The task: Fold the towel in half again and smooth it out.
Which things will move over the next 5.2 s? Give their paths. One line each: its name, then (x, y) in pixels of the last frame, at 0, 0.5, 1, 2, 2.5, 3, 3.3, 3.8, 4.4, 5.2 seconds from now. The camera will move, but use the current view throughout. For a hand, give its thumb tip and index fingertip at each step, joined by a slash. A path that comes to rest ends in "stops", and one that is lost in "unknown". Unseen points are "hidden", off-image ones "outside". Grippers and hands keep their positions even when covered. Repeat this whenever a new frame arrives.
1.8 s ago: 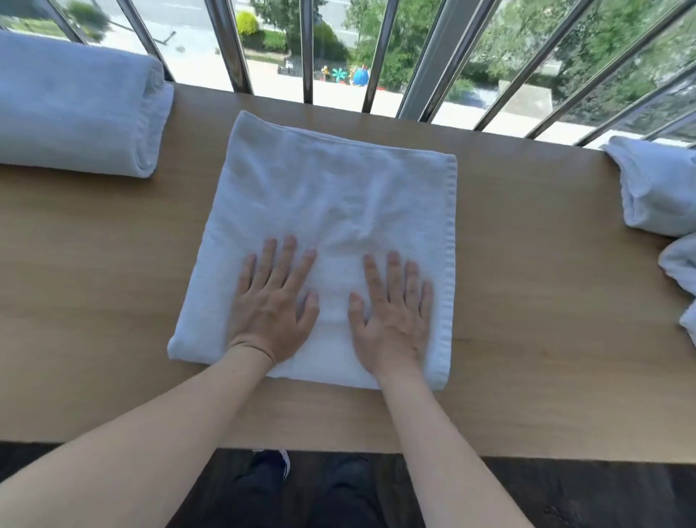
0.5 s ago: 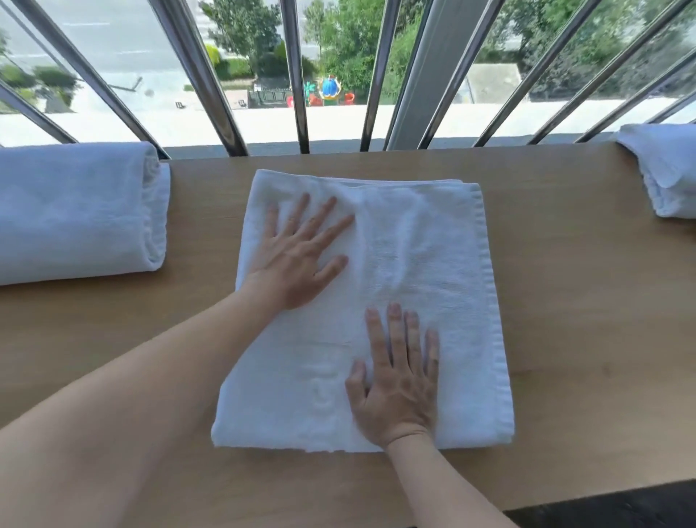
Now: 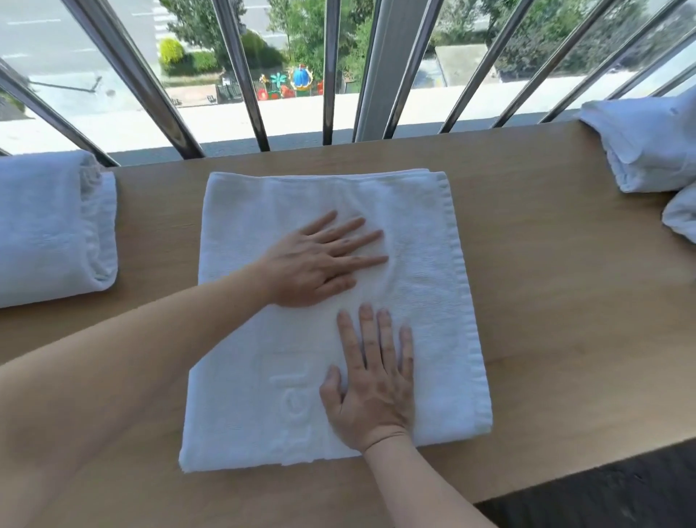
white folded towel with embossed logo: (335, 316) (335, 316) (335, 316) (335, 316) (332, 321) (318, 312) (323, 292) (323, 225) (325, 224) (341, 226)
left hand: (356, 275)/(384, 251) (408, 228)/(427, 194) (446, 223)/(458, 194) (264, 435)/(264, 383) (231, 453)/(236, 404) (229, 442)/(211, 370) (212, 329)/(203, 310) (224, 191)/(217, 234) (274, 184)/(248, 160) (256, 176)/(216, 151)
right hand: (334, 368)/(350, 312) (333, 367)/(351, 312) (334, 365)/(352, 312) (333, 369)/(343, 315) (376, 438)/(374, 373) (402, 396)/(378, 378) (413, 327)/(426, 314) (358, 176)/(365, 168) (350, 151)/(374, 174) (382, 180)/(396, 149)

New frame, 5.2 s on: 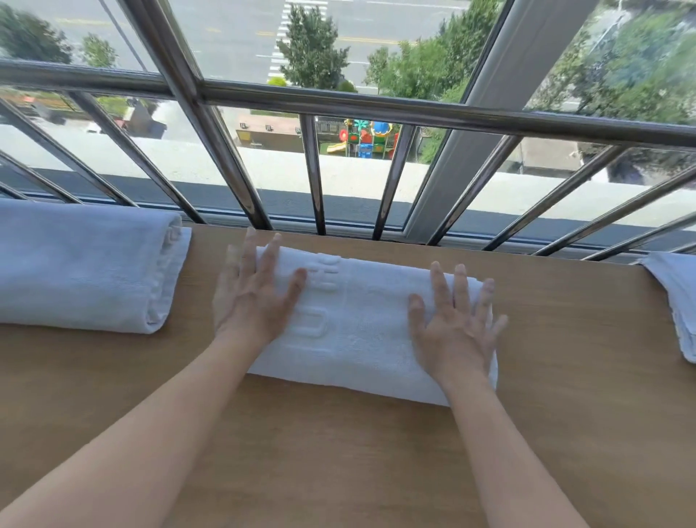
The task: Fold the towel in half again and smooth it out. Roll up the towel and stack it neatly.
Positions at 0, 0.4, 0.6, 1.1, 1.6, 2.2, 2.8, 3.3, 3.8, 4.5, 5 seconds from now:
white folded towel with embossed logo: (368, 327) (361, 324) (360, 325) (223, 319) outside (43, 252) (1, 243) (21, 242) stops
left hand: (302, 268)/(276, 235) (292, 259)/(245, 286) (292, 258)/(249, 288) (70, 223)/(94, 255) outside outside outside outside/(2, 183) outside/(27, 219) outside outside
right hand: (416, 295)/(437, 265) (429, 281)/(465, 273) (434, 280)/(467, 281) (316, 251)/(356, 266) (27, 145)/(122, 156) (96, 182)/(157, 194) outside/(5, 185) (28, 231)/(66, 195) (111, 286)/(160, 255) outside outside

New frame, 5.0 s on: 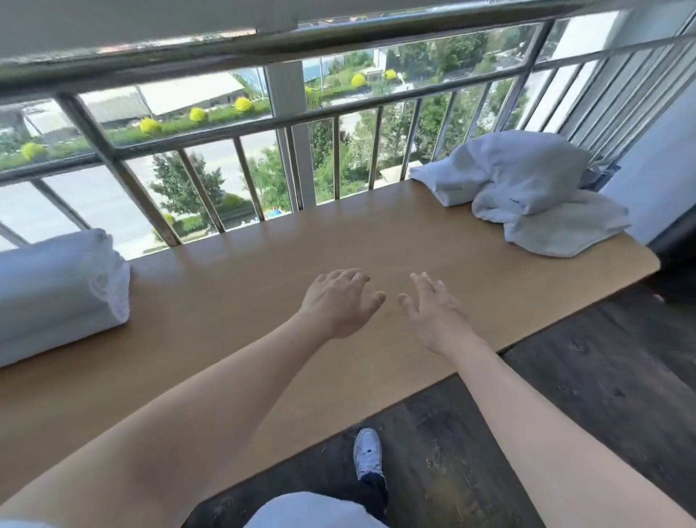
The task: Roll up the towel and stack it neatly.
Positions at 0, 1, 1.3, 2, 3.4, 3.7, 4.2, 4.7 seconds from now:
white towel with embossed hotel lettering: (541, 193) (541, 193) (536, 189) (539, 186) (386, 220) (334, 268) (307, 281) (291, 301)
left hand: (381, 293)/(366, 276) (530, 186)/(505, 182) (538, 170)/(495, 160) (532, 168)/(495, 165) (376, 228)/(333, 209) (289, 288)/(247, 283) (210, 312)/(176, 333) (161, 341)/(153, 343)
right hand: (401, 293)/(414, 272) (543, 201)/(548, 199) (555, 183)/(568, 190) (559, 175)/(566, 181) (391, 201)/(388, 188) (295, 264)/(295, 250) (239, 307)/(244, 287) (223, 323)/(237, 301)

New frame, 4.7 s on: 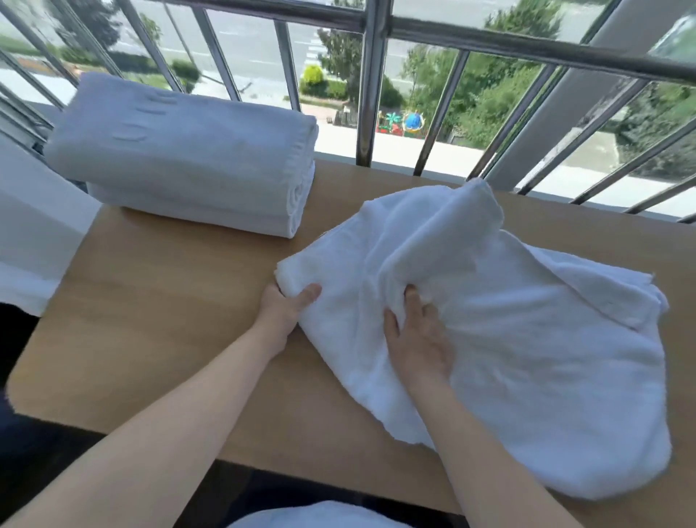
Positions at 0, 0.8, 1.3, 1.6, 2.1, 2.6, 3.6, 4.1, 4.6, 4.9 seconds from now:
white towel with embossed hotel lettering: (478, 332) (523, 338) (517, 344) (504, 337) (508, 336) (504, 334) (501, 333) (501, 333) (501, 333) (507, 328)
left hand: (321, 287)/(310, 279) (372, 336)/(368, 326) (374, 245)/(370, 243) (345, 253)/(337, 247) (348, 244)/(335, 240) (346, 214)/(342, 210) (396, 301)/(399, 270) (524, 334)/(509, 288) (633, 329)/(613, 283) (625, 332)/(617, 294)
right hand: (391, 310)/(413, 287) (470, 344)/(498, 324) (427, 347)/(451, 325) (426, 339)/(459, 308) (429, 348)/(466, 316) (422, 348)/(445, 308) (429, 340)/(452, 309) (563, 341)/(571, 316) (679, 289)/(688, 268) (684, 259)/outside

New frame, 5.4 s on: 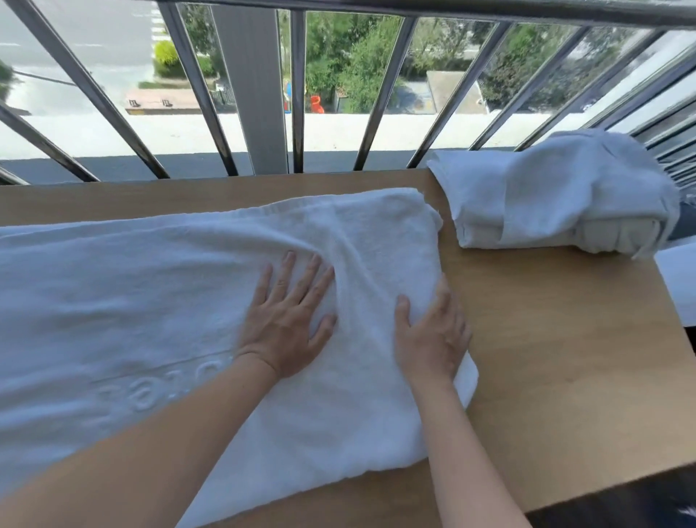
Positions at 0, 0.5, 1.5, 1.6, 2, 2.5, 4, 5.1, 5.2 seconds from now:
white towel with embossed hotel lettering: (223, 343) (195, 364) (223, 390) (225, 390) (225, 383) (236, 380) (224, 371) stops
left hand: (328, 314)/(324, 269) (349, 380)/(340, 324) (396, 410)/(377, 353) (396, 409)/(379, 354) (386, 408)/(375, 357) (382, 405)/(370, 357) (285, 364)/(268, 319) (280, 363)/(264, 311) (279, 363)/(264, 311)
right hand: (402, 299)/(440, 279) (406, 387)/(414, 357) (433, 393)/(424, 382) (435, 399)/(427, 383) (453, 351)/(480, 348) (437, 271)/(441, 239) (408, 329)/(423, 292) (310, 349)/(321, 305) (332, 355)/(346, 313)

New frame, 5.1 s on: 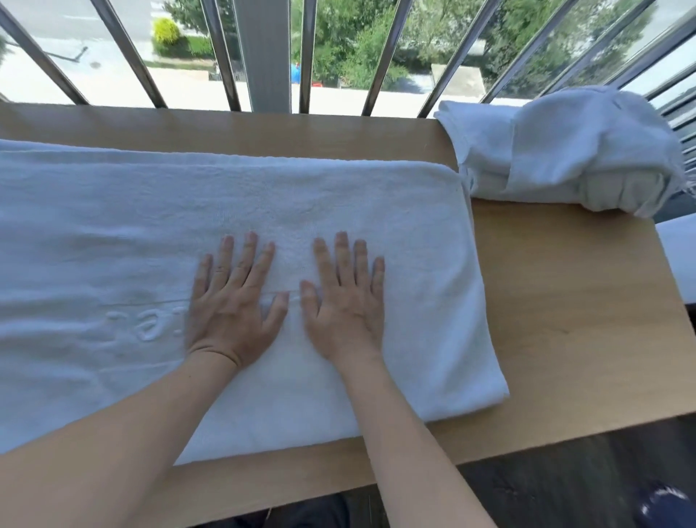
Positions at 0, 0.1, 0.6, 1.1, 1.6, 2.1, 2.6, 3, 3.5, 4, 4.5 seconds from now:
left hand: (280, 293)/(265, 243) (279, 293)/(266, 242) (281, 296)/(270, 246) (277, 298)/(268, 251) (147, 364)/(146, 315) (12, 326)/(22, 270) (7, 189)/outside (94, 210)/(122, 176) (111, 213)/(134, 175) (50, 310)/(58, 259) (47, 316)/(56, 262)
right hand: (310, 281)/(323, 240) (332, 289)/(348, 250) (387, 323)/(414, 286) (442, 336)/(467, 303) (166, 324)/(180, 279) (86, 332)/(117, 276) (101, 330)/(127, 276) (103, 329)/(125, 275) (103, 327)/(136, 273) (107, 328)/(135, 276) (98, 327)/(120, 273)

